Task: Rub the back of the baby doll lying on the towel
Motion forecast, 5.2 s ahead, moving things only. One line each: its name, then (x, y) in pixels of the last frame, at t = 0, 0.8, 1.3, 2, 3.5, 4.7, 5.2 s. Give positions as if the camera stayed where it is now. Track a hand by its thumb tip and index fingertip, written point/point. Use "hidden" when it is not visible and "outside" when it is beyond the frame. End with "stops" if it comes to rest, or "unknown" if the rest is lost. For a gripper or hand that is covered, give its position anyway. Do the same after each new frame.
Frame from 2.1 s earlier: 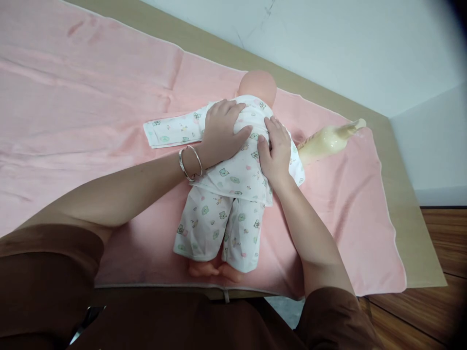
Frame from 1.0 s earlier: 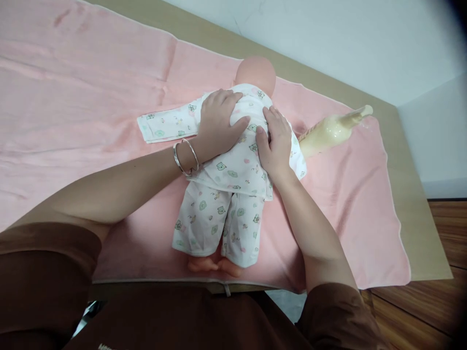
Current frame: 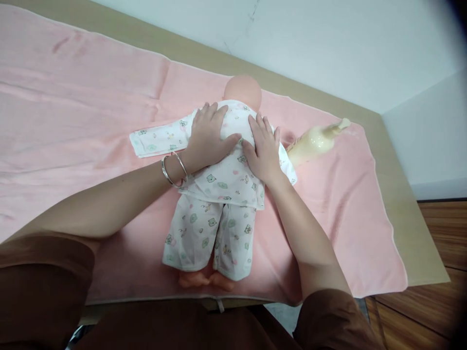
left hand: (242, 134)/(232, 109) (240, 133)/(233, 113) (240, 134)/(234, 113) (241, 132)/(234, 113) (243, 129)/(234, 112) (234, 135)/(235, 112) (231, 135)/(233, 112)

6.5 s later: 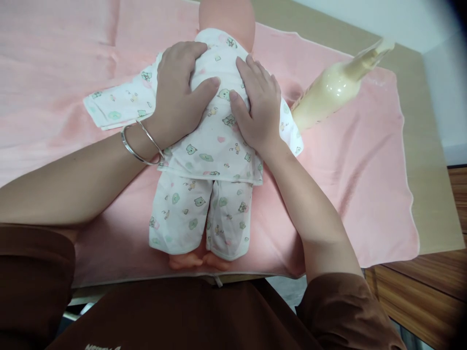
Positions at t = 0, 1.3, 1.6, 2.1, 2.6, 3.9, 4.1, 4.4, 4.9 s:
left hand: (215, 85)/(210, 51) (223, 79)/(215, 46) (222, 79)/(214, 49) (222, 81)/(215, 50) (222, 83)/(215, 51) (220, 84)/(213, 51) (225, 82)/(214, 50) (224, 86)/(212, 42) (218, 86)/(218, 58)
right hand: (221, 96)/(230, 40) (230, 92)/(234, 62) (229, 93)/(233, 59) (229, 92)/(233, 58) (232, 90)/(235, 62) (219, 100)/(230, 50) (229, 92)/(234, 59) (226, 94)/(235, 57) (233, 93)/(226, 73)

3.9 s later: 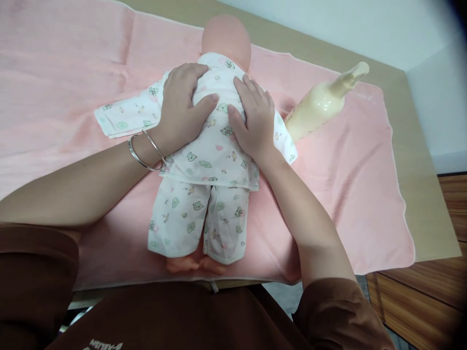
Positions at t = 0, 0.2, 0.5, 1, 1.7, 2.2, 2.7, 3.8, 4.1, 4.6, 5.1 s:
left hand: (219, 99)/(214, 71) (224, 97)/(214, 70) (223, 101)/(212, 64) (217, 101)/(217, 77) (217, 99)/(212, 83) (216, 98)/(217, 87) (213, 98)/(213, 75) stops
right hand: (218, 113)/(228, 71) (228, 106)/(232, 78) (224, 107)/(233, 76) (230, 107)/(225, 90) (233, 105)/(233, 92) (234, 108)/(229, 91) (235, 106)/(231, 84) (234, 108)/(233, 80) (235, 107)/(232, 85) stops

